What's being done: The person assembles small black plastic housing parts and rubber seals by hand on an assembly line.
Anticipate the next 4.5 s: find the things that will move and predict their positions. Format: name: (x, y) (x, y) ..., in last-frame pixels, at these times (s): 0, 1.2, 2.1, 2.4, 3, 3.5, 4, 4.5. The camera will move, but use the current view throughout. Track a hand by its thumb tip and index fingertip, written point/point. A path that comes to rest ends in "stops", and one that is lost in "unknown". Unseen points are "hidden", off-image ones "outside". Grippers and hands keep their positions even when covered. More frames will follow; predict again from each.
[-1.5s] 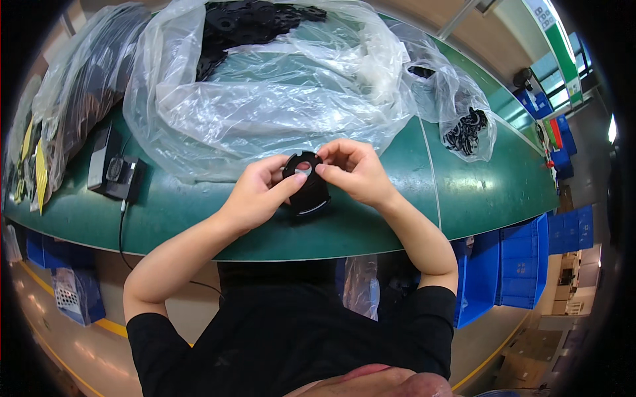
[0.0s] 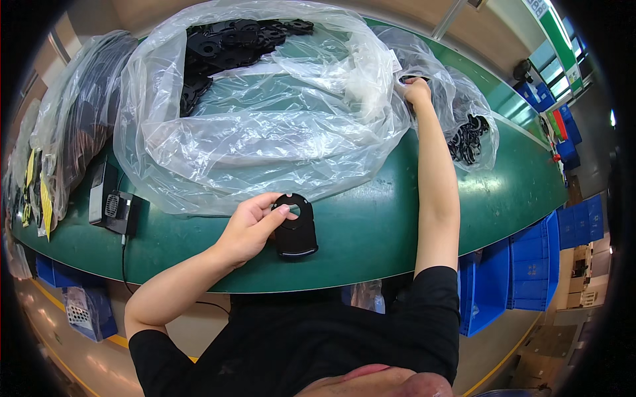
black plastic housing with round hole: (295, 227) (300, 228) (301, 232) (303, 234) (302, 236) (299, 238) (299, 234) (301, 244)
small black plastic ring insert: (410, 79) (305, 208) (297, 208) (303, 215) (302, 219) (298, 217) hidden hidden
left hand: (287, 206)/(294, 200) (288, 215)/(298, 200) (294, 221)/(303, 204) (293, 219)/(303, 207) (291, 220)/(304, 212) (287, 217)/(299, 207) (286, 223)/(292, 205) (291, 232)/(297, 215)
right hand: (396, 85)/(405, 83) (313, 205)/(312, 192) (309, 211)/(308, 194) (312, 214)/(307, 202) (312, 219)/(307, 206) (310, 222)/(303, 204) (436, 126)/(434, 123) (450, 142)/(458, 143)

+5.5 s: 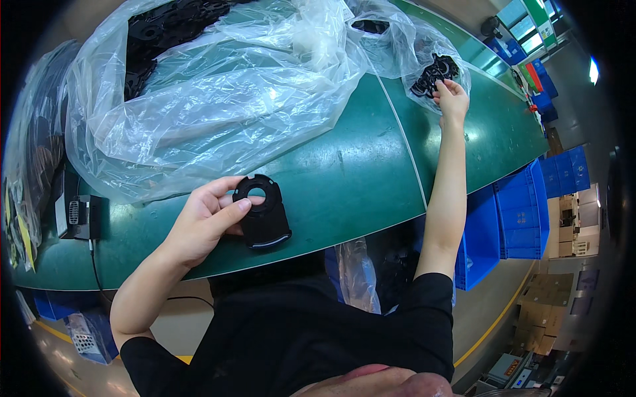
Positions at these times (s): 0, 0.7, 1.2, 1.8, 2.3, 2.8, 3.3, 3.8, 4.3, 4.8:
black rubber seal: hidden hidden hidden hidden (412, 94) (430, 90) (367, 136) (352, 179) (351, 183) (331, 182)
right hand: (437, 79)/(441, 80) (436, 81)/(439, 81) (429, 82)/(431, 79) (433, 84)/(435, 80) (417, 92)/(417, 86) (424, 86)/(426, 82) (370, 131)/(372, 123) (355, 184)/(356, 167) (347, 193)/(354, 158) (333, 194)/(337, 155)

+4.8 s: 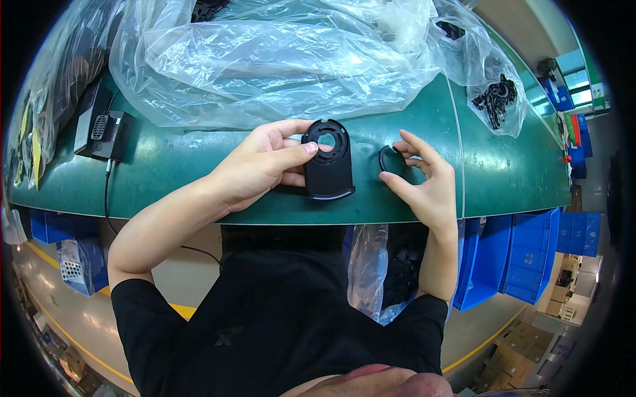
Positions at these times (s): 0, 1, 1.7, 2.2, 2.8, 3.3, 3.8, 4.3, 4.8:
black plastic housing with round hole: (328, 160) (332, 162) (326, 184) (326, 186) (326, 161) (328, 159) stops
black rubber seal: (391, 161) (336, 142) (340, 161) (338, 164) (330, 143) (336, 147) (340, 152) stops
left hand: (319, 144)/(327, 129) (323, 146)/(340, 133) (323, 163)/(332, 156) (324, 159)/(333, 158) (321, 162)/(330, 138) (319, 168)/(326, 137) (319, 163)/(328, 134) (317, 168)/(326, 140) (317, 168)/(326, 136)
right hand: (389, 173)/(402, 137) (338, 162)/(348, 118) (338, 151)/(334, 140) (336, 151)/(334, 140) (339, 160)/(346, 123) (342, 166)/(354, 142) (336, 169)/(341, 156) (341, 168)/(351, 155) (338, 172)/(340, 159)

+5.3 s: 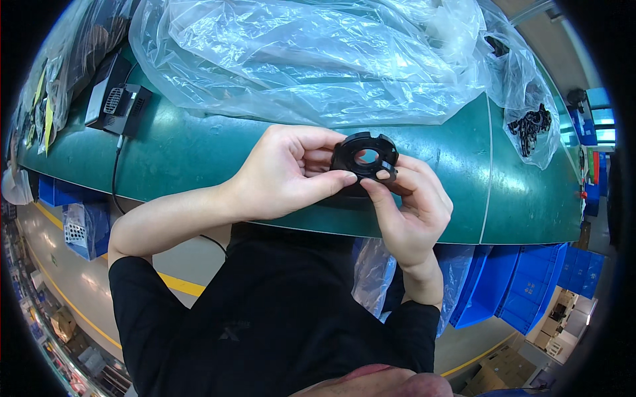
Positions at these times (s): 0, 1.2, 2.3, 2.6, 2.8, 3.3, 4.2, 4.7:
black plastic housing with round hole: (360, 169) (366, 176) (359, 175) (361, 169) (366, 174) (351, 191) (331, 197) (327, 200)
black rubber seal: (373, 164) (378, 181) (365, 169) (365, 154) (371, 157) (363, 163) (343, 159) (340, 161)
left hand: (347, 179)/(360, 150) (346, 185)/(362, 156) (345, 187)/(359, 162) (347, 176)/(362, 151) (351, 179)/(370, 147) (352, 173)/(365, 155) (341, 163)/(346, 160) (340, 165)/(347, 164)
right hand: (369, 180)/(384, 169) (371, 195)/(379, 182) (369, 188)/(413, 151) (381, 174)/(403, 135) (394, 166)/(398, 142) (375, 177)/(379, 155) (357, 172)/(355, 161) (354, 174)/(351, 165)

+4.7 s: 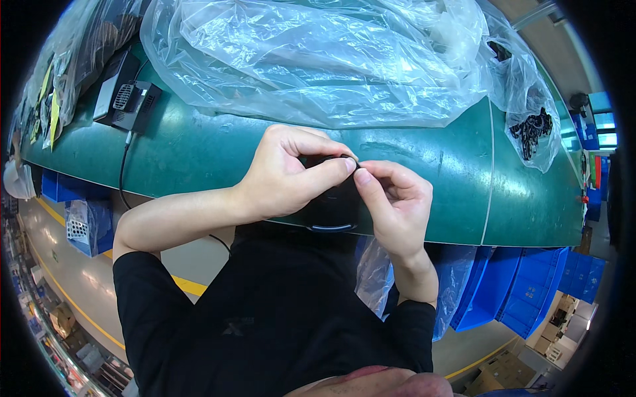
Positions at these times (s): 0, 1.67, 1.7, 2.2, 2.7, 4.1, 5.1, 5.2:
black plastic housing with round hole: (334, 198) (363, 199) (363, 199) (350, 202) (353, 204) (373, 189) (363, 209) (360, 212)
black rubber seal: (347, 162) (365, 166) (365, 166) (356, 167) (361, 174) (377, 168) (369, 189) (368, 191)
left hand: (346, 165)/(353, 164) (359, 186)/(375, 154) (358, 182)/(372, 156) (351, 166)/(360, 160) (349, 172)/(356, 163) (362, 183)/(373, 175) (361, 175)/(368, 192) (362, 178)/(369, 195)
right hand: (360, 174)/(358, 166) (383, 172)/(388, 165) (381, 173)/(386, 165) (365, 172)/(360, 165) (367, 178)/(365, 170) (380, 178)/(390, 149) (389, 171)/(380, 157) (389, 175)/(382, 158)

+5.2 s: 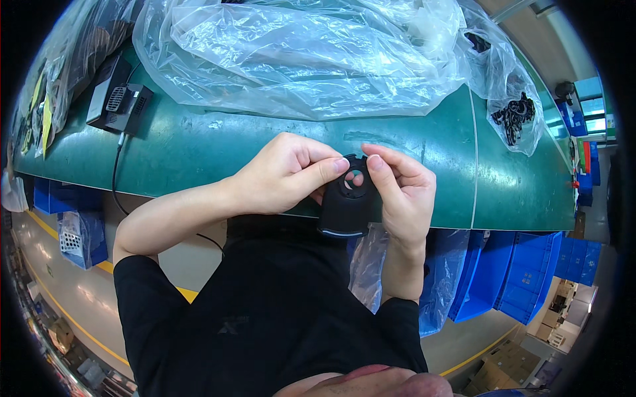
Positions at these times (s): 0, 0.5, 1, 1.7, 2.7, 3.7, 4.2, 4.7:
black plastic housing with round hole: (347, 198) (360, 201) (399, 276) (399, 268) hidden hidden hidden hidden
black rubber seal: (353, 177) (367, 184) hidden hidden hidden hidden hidden hidden
black plastic housing with round hole: hidden hidden hidden hidden hidden (356, 42) (361, 167) (362, 167)
left hand: (346, 163)/(355, 181) (343, 156)/(356, 172) (311, 137)/(328, 144) (316, 136)/(327, 132) (335, 163)/(351, 149) (321, 119)/(334, 110) (356, 158)/(359, 143) (364, 156)/(370, 145)
right hand: (372, 160)/(365, 145) (385, 190)/(386, 165) (413, 267)/(412, 255) (409, 268)/(411, 266) outside (382, 31)/(373, 22) (385, 128)/(373, 123) (473, 46)/(481, 46)

